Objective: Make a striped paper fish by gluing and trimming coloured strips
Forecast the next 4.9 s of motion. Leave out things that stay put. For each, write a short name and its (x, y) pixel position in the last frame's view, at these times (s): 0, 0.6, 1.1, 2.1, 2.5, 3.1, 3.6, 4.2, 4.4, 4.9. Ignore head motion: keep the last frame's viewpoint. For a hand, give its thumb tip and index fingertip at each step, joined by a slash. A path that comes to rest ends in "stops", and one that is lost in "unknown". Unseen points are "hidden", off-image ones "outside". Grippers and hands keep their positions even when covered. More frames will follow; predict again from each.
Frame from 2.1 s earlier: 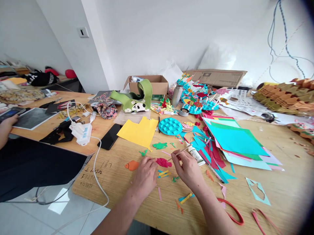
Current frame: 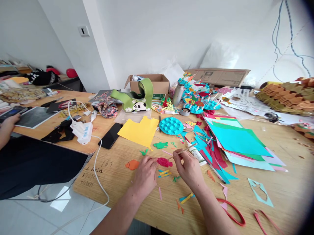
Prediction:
wooden skewer: (184, 151) (185, 151) (186, 150) (205, 150) (228, 182) (218, 196) (227, 188) (213, 180) (211, 180) (210, 179)
right hand: (174, 154)/(174, 158) (175, 154)/(175, 158) (175, 154)/(175, 158) (191, 149)/(188, 151) (207, 175)/(200, 167) (226, 205)/(207, 190) (234, 193)/(212, 178) (212, 183)/(199, 179) (208, 182)/(199, 179) (171, 169)/(173, 176)

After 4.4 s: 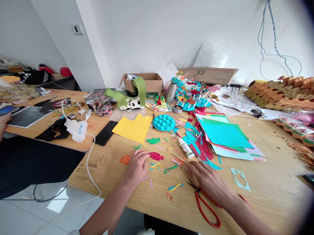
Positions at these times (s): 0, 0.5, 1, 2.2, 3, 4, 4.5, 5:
yellow paper strip: (156, 165) (156, 165) (157, 165) (160, 143) (157, 151) stops
left hand: (141, 161)/(152, 156) (141, 162)/(151, 156) (142, 163)/(152, 156) (147, 153)/(148, 152) (152, 148)/(152, 151) (151, 152)/(152, 154) (151, 152)/(153, 153) (150, 150)/(152, 150)
right hand: (195, 172)/(187, 170) (161, 162)/(164, 168) (161, 164)/(163, 168) (165, 142)/(166, 146) (159, 148)/(162, 154) (161, 152)/(162, 157) (161, 148)/(159, 150) (160, 151)/(162, 156)

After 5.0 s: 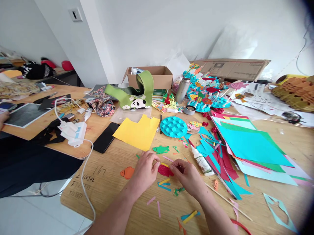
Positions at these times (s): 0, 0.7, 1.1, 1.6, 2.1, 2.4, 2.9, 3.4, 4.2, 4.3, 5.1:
left hand: (156, 163)/(159, 164) (154, 183)/(159, 167) (157, 185)/(160, 169) (158, 187)/(162, 167) (159, 185)/(162, 168) (159, 185)/(161, 167) (159, 184)/(162, 166) (157, 182)/(161, 167) stops

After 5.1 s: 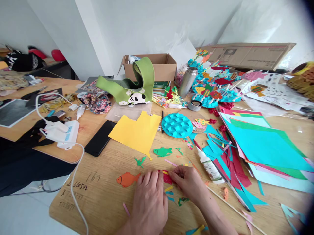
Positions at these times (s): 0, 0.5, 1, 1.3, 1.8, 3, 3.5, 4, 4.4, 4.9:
right hand: (168, 171)/(171, 179) (168, 171)/(172, 180) (169, 170)/(172, 180) (169, 170)/(173, 179) (170, 170)/(173, 179) (173, 172)/(175, 179) (174, 165)/(175, 170) (168, 169)/(170, 173) stops

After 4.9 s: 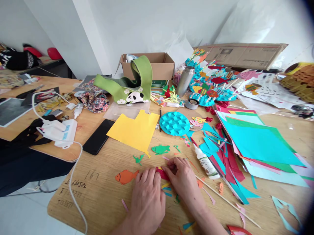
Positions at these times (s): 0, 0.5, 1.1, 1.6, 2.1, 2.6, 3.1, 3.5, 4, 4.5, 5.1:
blue paper strip: (167, 189) (167, 189) (167, 189) (167, 189) (166, 189) (166, 188) (164, 174) (163, 172) stops
left hand: (156, 189)/(160, 175) (156, 190)/(161, 176) (152, 186)/(161, 177) (145, 179)/(154, 175) (147, 178)/(154, 174) (163, 186)/(161, 189) (153, 173)/(154, 177) (158, 184)/(162, 186) (163, 190)/(164, 184) (167, 193)/(166, 183) (167, 194)/(166, 181)
right hand: (165, 166)/(169, 169) (165, 166)/(168, 169) (177, 159)/(176, 164) (171, 185)/(177, 194) (173, 191)/(176, 196) (169, 192)/(176, 192) (169, 176)/(175, 182) (166, 174)/(174, 181) (165, 173)/(173, 181) stops

